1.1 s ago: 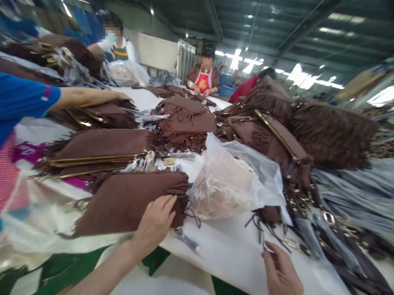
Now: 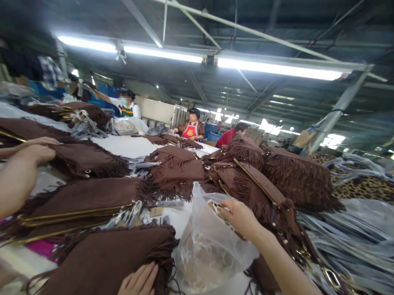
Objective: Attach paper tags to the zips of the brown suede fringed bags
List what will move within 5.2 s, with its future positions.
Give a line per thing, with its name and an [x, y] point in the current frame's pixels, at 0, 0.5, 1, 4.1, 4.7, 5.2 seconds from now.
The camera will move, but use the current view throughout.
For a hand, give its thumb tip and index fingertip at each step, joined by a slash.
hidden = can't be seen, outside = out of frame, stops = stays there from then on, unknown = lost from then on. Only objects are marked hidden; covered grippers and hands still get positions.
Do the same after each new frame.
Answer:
brown suede fringed bag: [111, 258] [111, 258] [111, 258] [117, 270] [109, 276] [108, 280]
brown paper tag with string: hidden [219, 210] [229, 199] hidden outside outside
right hand: [222, 208]/[218, 210] [219, 213]/[221, 216] [235, 195]/[235, 198] unknown

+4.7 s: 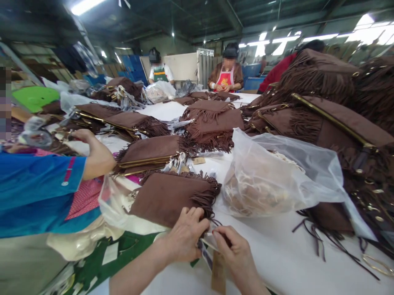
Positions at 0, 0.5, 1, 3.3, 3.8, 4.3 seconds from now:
brown suede fringed bag: [174, 197] [174, 199] [175, 203] hidden [166, 210] [159, 211]
brown paper tag with string: [219, 273] [208, 242] [216, 255] [197, 253] stops
left hand: [200, 252]/[206, 232] [203, 252]/[207, 231] [187, 229]/[188, 236] unknown
right hand: [216, 232]/[212, 236] [213, 232]/[209, 234] [219, 240]/[218, 240] [206, 245]/[203, 244] [203, 245]/[201, 244] [202, 247]/[199, 245]

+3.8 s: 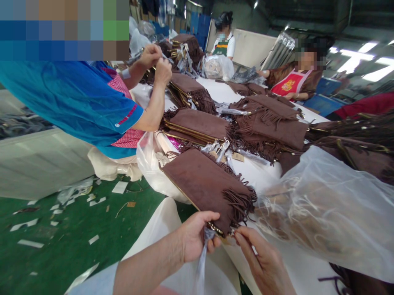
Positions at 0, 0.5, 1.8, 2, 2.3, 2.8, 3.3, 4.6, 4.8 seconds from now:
brown suede fringed bag: [207, 187] [208, 186] [208, 186] [208, 186] [206, 186] [207, 184] [211, 183] [216, 181] [216, 181]
brown paper tag with string: [227, 241] [225, 240] hidden hidden hidden hidden hidden [233, 235] [233, 236]
left hand: [219, 215]/[224, 224] [225, 238]/[226, 234] [227, 235]/[226, 224] [226, 235]/[225, 222] [222, 235]/[224, 220] [214, 236]/[221, 226] [218, 234]/[223, 228] [220, 234]/[223, 244] [220, 236]/[223, 244]
right hand: [239, 239]/[233, 236] [236, 240]/[231, 236] [232, 237]/[227, 232] [231, 237]/[226, 231] [236, 240]/[232, 229] [214, 246]/[207, 242] [217, 236]/[218, 231] [219, 246]/[215, 249] [220, 247]/[215, 249]

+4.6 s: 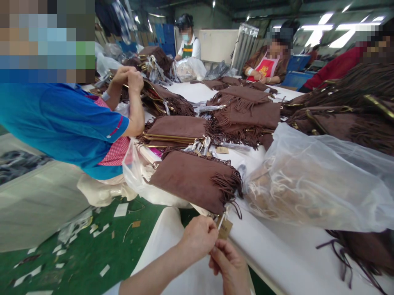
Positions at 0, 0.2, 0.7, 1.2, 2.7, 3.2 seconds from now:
brown paper tag with string: [225, 229] [225, 229] [225, 229] [225, 227] [231, 239] [224, 234]
left hand: [212, 231]/[216, 240] [213, 233]/[217, 240] [213, 233]/[216, 237] [213, 236]/[216, 236] [223, 241]/[221, 239] [246, 292]/[243, 280]
right hand: [211, 242]/[210, 246] [212, 244]/[211, 246] [212, 243]/[210, 247] [222, 239]/[219, 238] [228, 229]/[229, 233] [227, 226]/[229, 232]

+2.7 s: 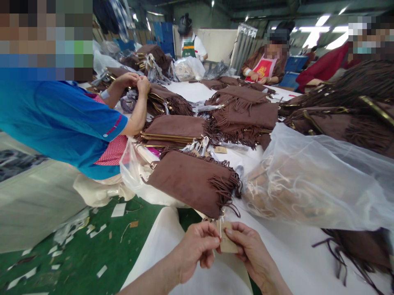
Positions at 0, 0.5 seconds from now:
brown paper tag with string: [228, 238] [222, 234]
left hand: [221, 241]/[219, 239] [243, 291]/[240, 279]

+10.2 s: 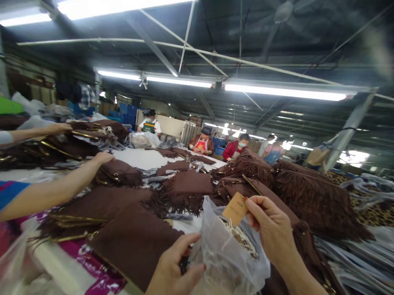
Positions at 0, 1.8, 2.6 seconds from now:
left hand: [199, 266]/[199, 240] outside outside

